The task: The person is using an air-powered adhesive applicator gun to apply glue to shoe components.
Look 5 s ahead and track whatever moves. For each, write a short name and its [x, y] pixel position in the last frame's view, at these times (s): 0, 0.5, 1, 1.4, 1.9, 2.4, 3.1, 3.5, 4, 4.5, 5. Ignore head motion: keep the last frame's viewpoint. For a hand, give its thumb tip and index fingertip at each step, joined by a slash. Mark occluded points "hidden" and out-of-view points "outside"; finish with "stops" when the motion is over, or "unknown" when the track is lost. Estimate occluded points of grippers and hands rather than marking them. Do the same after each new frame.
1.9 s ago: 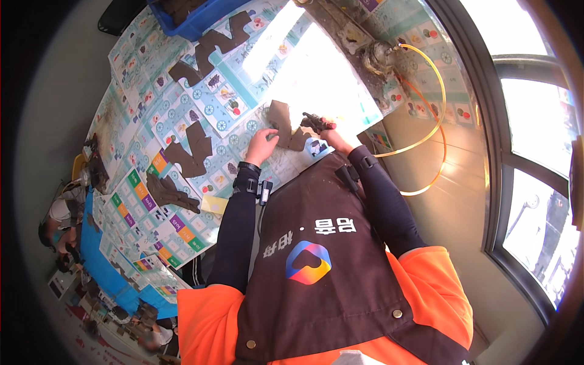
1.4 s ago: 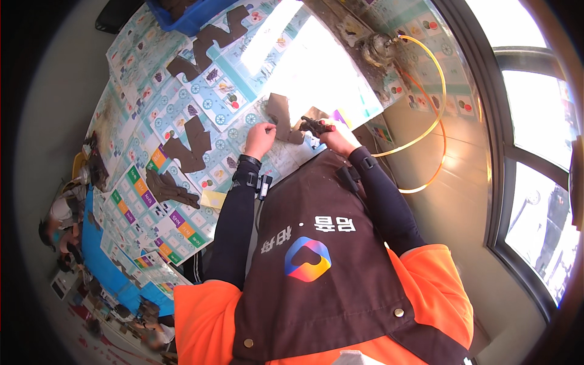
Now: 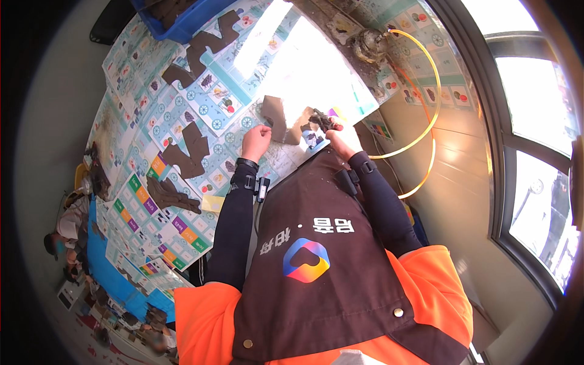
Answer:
black adhesive spray gun: [324, 121] [318, 126] [319, 126] [352, 109] [378, 117] [376, 107] [368, 99] [362, 108] [356, 110] [354, 117] [322, 113]
brown V-shaped shoe piece: [286, 133] [286, 133] [286, 132] [298, 117] [263, 22] [261, 15] [255, 13] stops
brown V-shaped shoe piece: [190, 165] [190, 165] [190, 165] [190, 165] [190, 165] [190, 165] [190, 165] [195, 158] [201, 126] [288, 129] [288, 132]
left hand: [269, 131]/[268, 130] [270, 131]/[268, 130] [272, 130]/[269, 128] [290, 111]/[286, 111] [249, 29]/[247, 30] [247, 26]/[247, 29] [223, 126]/[215, 130] [201, 156]/[189, 167] [215, 131]/[212, 142] [278, 129]/[275, 131] [277, 131]/[272, 130]
right hand: [328, 134]/[325, 127] [325, 138]/[322, 131] [326, 134]/[326, 132] [357, 123]/[351, 114] [381, 129]/[376, 120] [379, 118]/[373, 111] [370, 111]/[362, 103] [365, 119]/[359, 112] [361, 125]/[354, 114] [358, 130]/[354, 120] [326, 126]/[324, 116]

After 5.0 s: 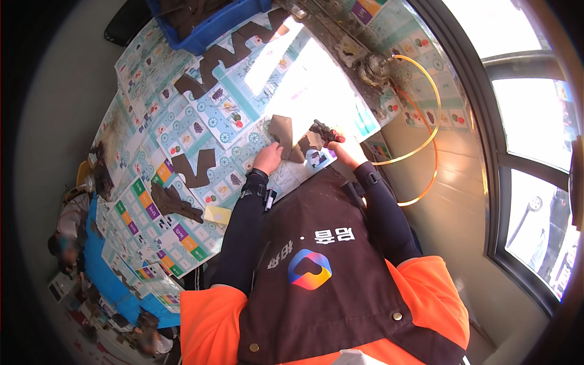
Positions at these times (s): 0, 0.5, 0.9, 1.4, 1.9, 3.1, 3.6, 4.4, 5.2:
black adhesive spray gun: [327, 133] [311, 125] [311, 125] [314, 134] [314, 143] [312, 157] [317, 150] [333, 139] [369, 132]
brown V-shaped shoe piece: [293, 150] [292, 152] [292, 151] [291, 151] [291, 151] hidden [291, 151] hidden [262, 111]
right hand: [330, 145]/[329, 136] [315, 130]/[311, 130] [316, 132]/[311, 134] [319, 141]/[314, 141] [320, 150]/[316, 147] [319, 165]/[314, 161] [326, 156]/[322, 154] [338, 152]/[335, 143] [372, 147]/[367, 136]

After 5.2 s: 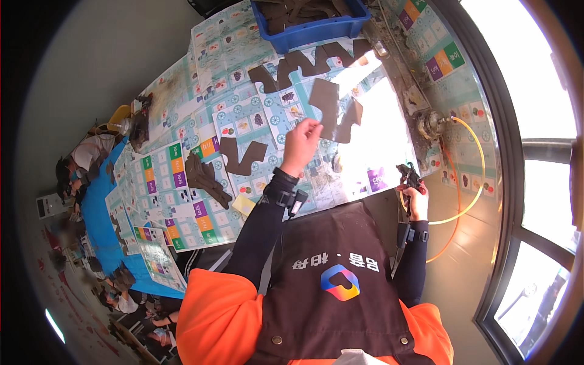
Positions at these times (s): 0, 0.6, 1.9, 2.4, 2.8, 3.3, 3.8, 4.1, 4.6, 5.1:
black adhesive spray gun: [410, 177] [403, 176] [400, 172] [394, 178] [380, 170] [367, 154] [365, 151] [362, 156] [364, 159] [362, 167]
brown V-shaped shoe piece: [335, 126] [299, 132] [294, 134] stops
brown V-shaped shoe piece: [239, 166] [239, 166] [337, 177] [333, 173] stops
left hand: [322, 129]/[319, 128] [288, 137]/[286, 139] [329, 174]/[319, 174] [329, 162]/[326, 156] stops
right hand: [409, 191]/[407, 180] [402, 188]/[400, 180] [399, 185]/[400, 175] [393, 192]/[398, 181] [379, 182]/[382, 171] [369, 164]/[367, 161] [365, 160]/[363, 154] [364, 161]/[358, 157] [365, 167]/[360, 166] [363, 177]/[361, 173]

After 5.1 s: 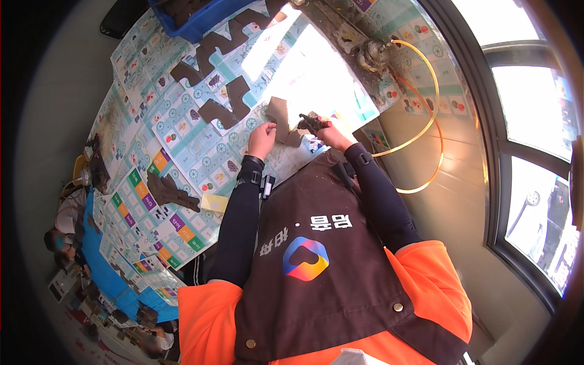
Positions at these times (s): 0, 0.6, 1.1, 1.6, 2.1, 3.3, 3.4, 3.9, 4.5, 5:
black adhesive spray gun: [312, 123] [312, 132] [310, 137] [311, 137] [330, 122] [319, 130] [317, 129] [359, 113] [373, 113] [366, 109]
brown V-shaped shoe piece: [288, 136] [288, 135] [287, 135] [287, 136] [288, 136] [288, 135] [288, 135] [296, 131] [277, 83] [270, 89]
right hand: [316, 133]/[312, 131] [318, 138]/[312, 136] [317, 146]/[314, 144] [313, 150]/[310, 145] [336, 133]/[333, 128] [322, 139]/[319, 138] [322, 139]/[319, 138] [359, 126]/[356, 120] [374, 126]/[372, 118] [369, 119]/[365, 114]

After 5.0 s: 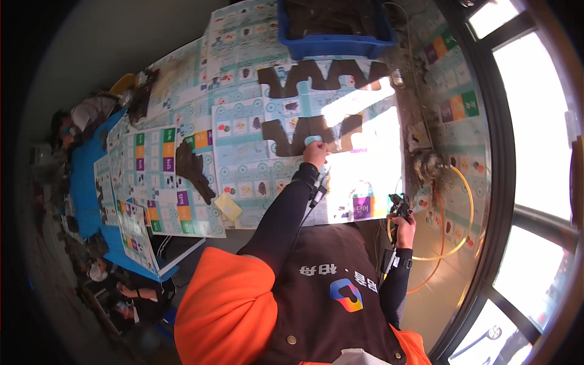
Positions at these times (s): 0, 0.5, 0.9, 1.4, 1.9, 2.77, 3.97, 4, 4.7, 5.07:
black adhesive spray gun: [400, 207] [403, 197] [398, 206] [396, 207] [391, 202] [388, 201] [352, 201] [350, 200] [325, 201] [329, 199]
brown shoe tongue piece with white label: hidden [194, 156] [196, 151] [191, 151] [276, 166] [302, 179] stops
small yellow card: [228, 206] [228, 206] [228, 206] [228, 206] [228, 206] [233, 199] [307, 213] [306, 213] [308, 213] [310, 208]
left hand: [326, 142]/[327, 147] [216, 167]/[207, 174] [216, 158]/[204, 169] [190, 157]/[189, 159] [283, 192]/[284, 192] [243, 198]/[231, 200] [300, 204]/[298, 209] [301, 204]/[299, 209] [301, 203]/[297, 205] [304, 201]/[300, 204]
right hand: [397, 217]/[396, 211] [400, 208]/[400, 198] [396, 216]/[396, 207] [393, 219]/[391, 211] [390, 214]/[387, 204] [387, 212]/[381, 208] [352, 213]/[349, 205] [351, 213]/[348, 204] [326, 215]/[330, 196] [331, 213]/[335, 197]

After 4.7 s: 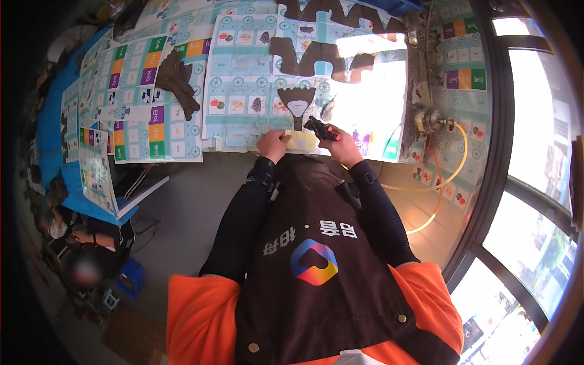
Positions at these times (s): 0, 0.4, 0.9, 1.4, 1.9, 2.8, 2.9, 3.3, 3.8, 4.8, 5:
black adhesive spray gun: [321, 130] [325, 129] [320, 129] [319, 131] [322, 125] [328, 119] [328, 119] [325, 119] [325, 119] [334, 110] [334, 109]
right hand: [322, 144]/[326, 126] [326, 143]/[330, 128] [324, 141]/[326, 125] [327, 137]/[326, 131] [328, 135]/[326, 129] [331, 131]/[331, 121] [332, 131]/[332, 120] [332, 129]/[330, 119] [331, 129]/[330, 118] [338, 120]/[338, 111] [338, 120]/[338, 111]

